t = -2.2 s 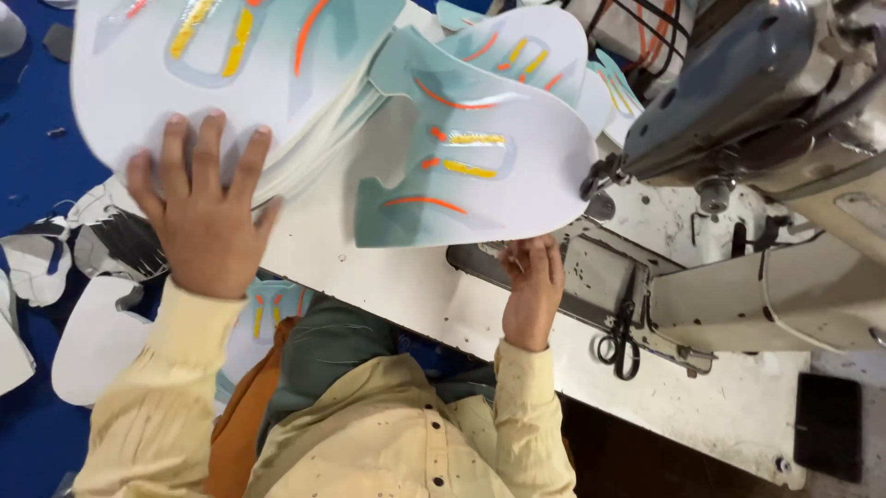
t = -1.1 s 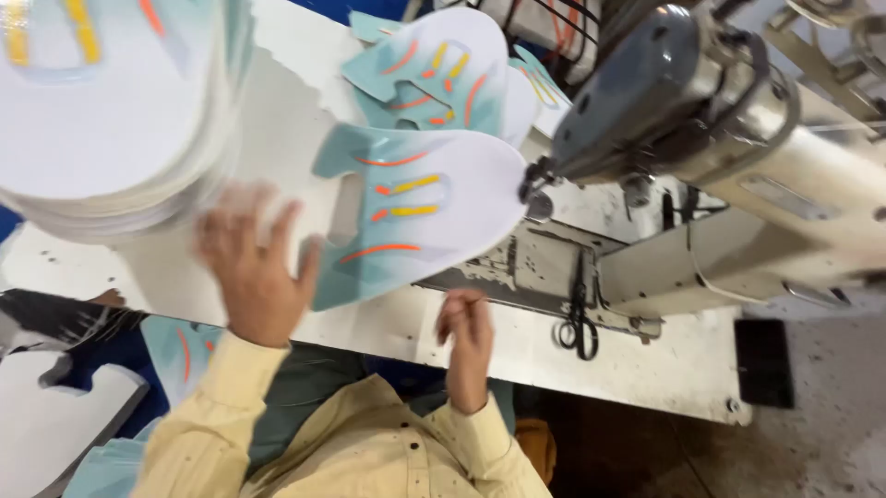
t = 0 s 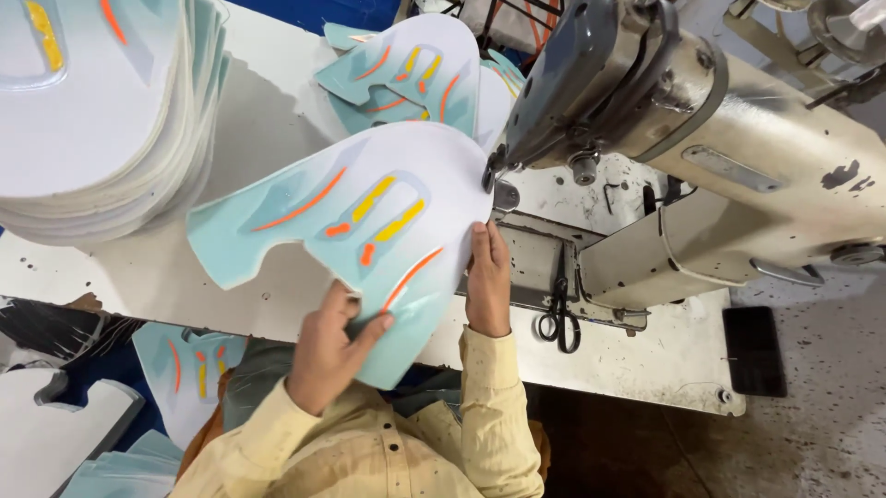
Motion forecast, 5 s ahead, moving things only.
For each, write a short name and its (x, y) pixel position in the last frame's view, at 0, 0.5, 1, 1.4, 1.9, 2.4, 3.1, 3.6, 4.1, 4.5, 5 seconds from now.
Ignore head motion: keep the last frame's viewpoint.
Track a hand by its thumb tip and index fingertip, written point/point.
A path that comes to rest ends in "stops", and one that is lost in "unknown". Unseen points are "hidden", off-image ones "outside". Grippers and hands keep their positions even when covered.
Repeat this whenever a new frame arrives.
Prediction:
teal and white shoe upper: (383, 214) (397, 190) (406, 155) (408, 125) (416, 83) (413, 111) (412, 129) stops
teal and white shoe upper: (48, 58) (48, 58) (48, 58) (48, 58) (48, 58) (48, 58) (46, 77) (350, 305) (371, 309) (373, 291) (373, 298)
left hand: (388, 313)/(364, 282) (421, 291)/(393, 249) (434, 237)/(411, 200) (443, 196)/(421, 168) (455, 151)/(431, 123) (444, 161)/(425, 140) (16, 121)/outside (293, 358)/(292, 319) (344, 376)/(337, 336) (339, 355)/(340, 320) (339, 359)/(341, 327)
right hand: (481, 225)/(468, 211) (482, 226)/(464, 215) (479, 229)/(460, 217) (481, 234)/(456, 234) (624, 238)/(631, 215) (713, 280)/(761, 264) (445, 331)/(431, 323) (486, 243)/(465, 238) (478, 203)/(461, 209) (629, 236)/(631, 240) (691, 262)/(733, 246)

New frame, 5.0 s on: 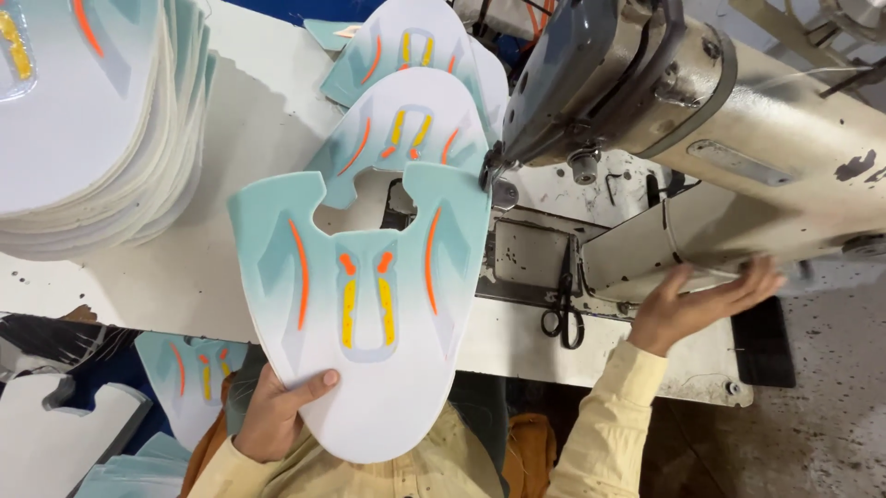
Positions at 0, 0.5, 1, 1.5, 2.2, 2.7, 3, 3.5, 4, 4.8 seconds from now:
teal and white shoe upper: (408, 129) (420, 110) (374, 122) stops
teal and white shoe upper: (367, 310) (369, 304) (365, 311) (371, 258) (379, 230) (385, 175) (391, 148) (381, 115) (340, 153) (375, 220)
left hand: (333, 376)/(335, 341) (343, 374)/(340, 347) (329, 365)/(331, 337) (335, 314)/(334, 287) (336, 274)/(336, 249) (346, 218)/(341, 194) (353, 190)/(347, 166) (357, 167)/(342, 144) (374, 240)/(369, 230) (369, 357)/(362, 291)
right hand: (697, 262)/(742, 246) (489, 166)/(489, 148) (505, 266)/(478, 259) (462, 265)/(448, 247) (463, 263)/(447, 244) (464, 239)/(445, 230) (465, 233)/(441, 236) (466, 219)/(445, 239) (471, 224)/(446, 240) (470, 228)/(457, 214)

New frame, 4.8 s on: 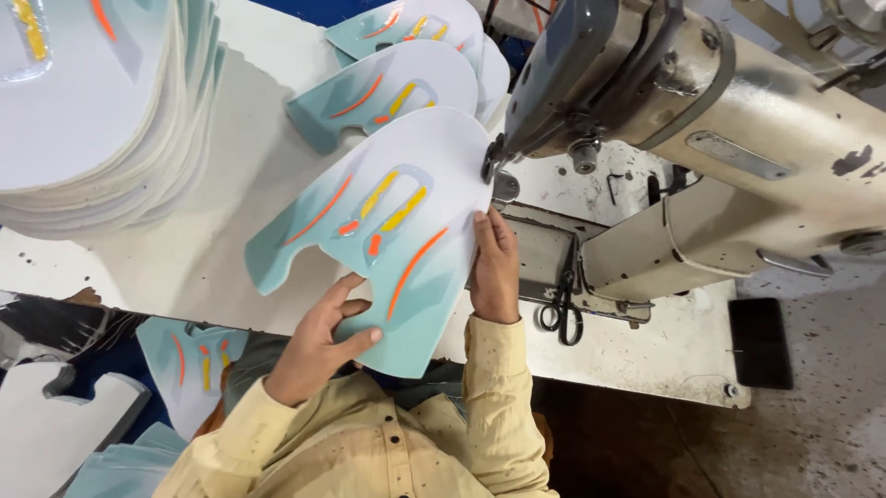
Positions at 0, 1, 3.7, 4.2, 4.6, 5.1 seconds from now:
teal and white shoe upper: (388, 205) (409, 133) (419, 118) stops
teal and white shoe upper: (39, 55) (39, 55) hidden (351, 316) (370, 311) (364, 280)
left hand: (380, 334)/(374, 272) (430, 226)/(403, 178) unknown
right hand: (481, 214)/(468, 201) (478, 218)/(461, 218) (626, 301)/(622, 293) (480, 233)/(460, 225) (479, 206)/(457, 208) (654, 235)/(659, 206)

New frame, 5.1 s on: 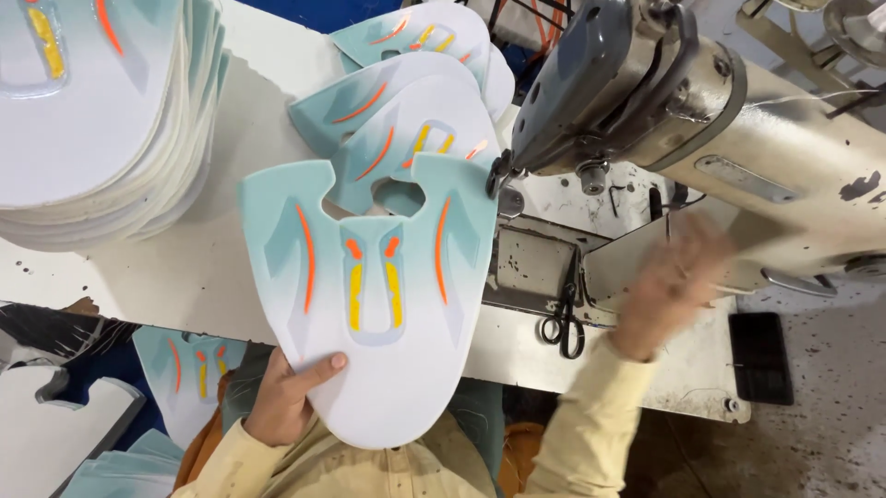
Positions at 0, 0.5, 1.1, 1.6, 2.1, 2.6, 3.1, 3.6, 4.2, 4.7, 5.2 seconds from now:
teal and white shoe upper: (429, 133) (429, 133) (418, 112) (439, 111) (447, 101) (462, 114) stops
teal and white shoe upper: (374, 293) (370, 294) (386, 296) (381, 294) (382, 284) (369, 279) (364, 285) (357, 284) (382, 218) (396, 163) (403, 117)
left hand: (340, 358)/(340, 323) (337, 360)/(339, 326) (354, 362)/(359, 333) (353, 362)/(354, 332) (354, 343)/(354, 312) (340, 323)/(332, 307) (326, 334)/(323, 321) (310, 319)/(304, 282) (335, 252)/(330, 219) (357, 194)/(353, 172) (371, 153)/(364, 136)
right hand: (674, 257)/(679, 227) (692, 265)/(750, 247) (470, 151)/(483, 148) (497, 154)/(492, 149) (503, 147)/(504, 136) (524, 246)/(493, 252) (460, 281)/(445, 286) (465, 275)/(446, 269) (474, 248)/(458, 236) (469, 245)/(447, 239) (474, 218)/(449, 221)

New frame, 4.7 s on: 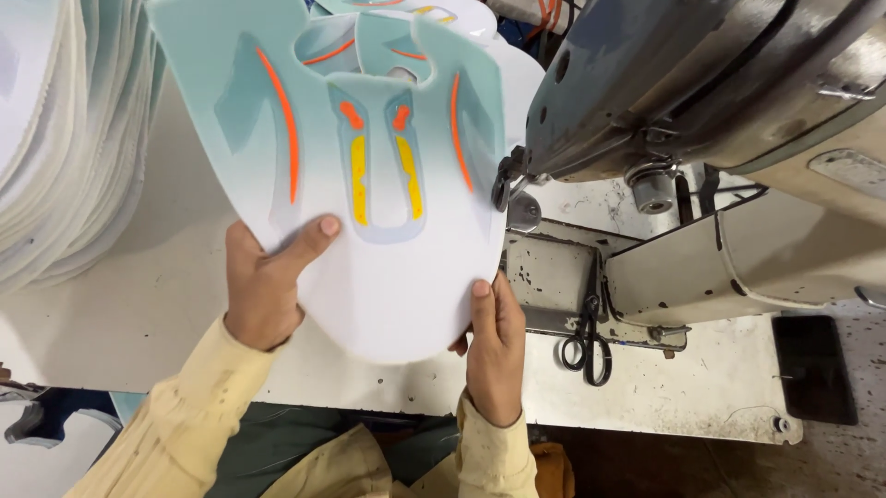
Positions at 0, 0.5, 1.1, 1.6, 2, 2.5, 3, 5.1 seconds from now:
teal and white shoe upper: (383, 180) (389, 119) (333, 166) (370, 256) (390, 207) (400, 133) (413, 73) (425, 130)
left hand: (333, 226)/(328, 194) (348, 169)/(339, 146) (370, 288)/(361, 264) (312, 418)/(336, 336) (408, 349)/(362, 259) (433, 258)/(381, 176) (453, 184)/(400, 113) unknown
right hand: (483, 279)/(454, 269) (487, 245)/(455, 247) (480, 249)/(458, 234) (488, 251)/(474, 228) (494, 252)/(476, 233) (494, 263)/(472, 259) (504, 249)/(487, 254) (428, 447)/(409, 442)

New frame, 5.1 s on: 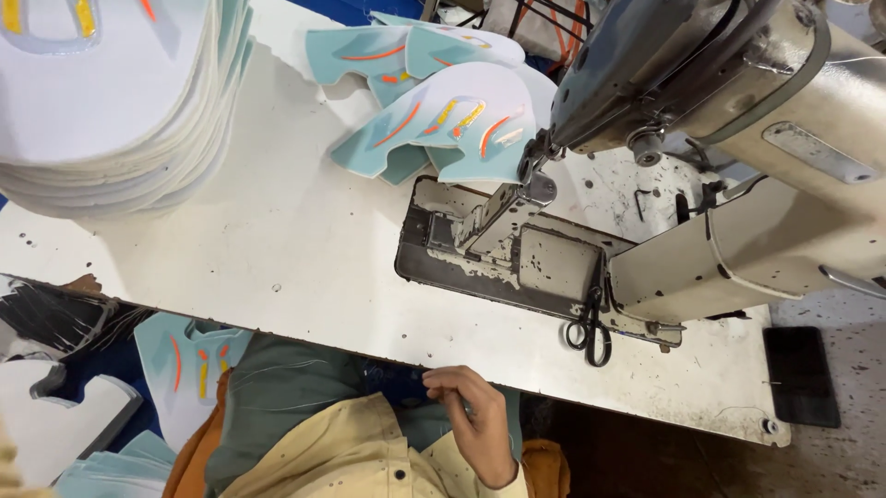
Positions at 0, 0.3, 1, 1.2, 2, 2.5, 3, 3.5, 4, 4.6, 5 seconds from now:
teal and white shoe upper: hidden hidden (399, 344) (396, 338) (404, 289) (411, 304) (411, 284) (398, 273) (413, 224) (434, 153) (441, 112)
right hand: (449, 387)/(433, 380) (451, 327)/(437, 301) (517, 234)/(497, 225) (517, 221)/(497, 237) (738, 279)/(775, 273) (564, 186)/(568, 162) (543, 158)/(536, 162) (512, 290)/(481, 294) (505, 251)/(480, 257) (492, 256)/(466, 257) (497, 228)/(470, 237)

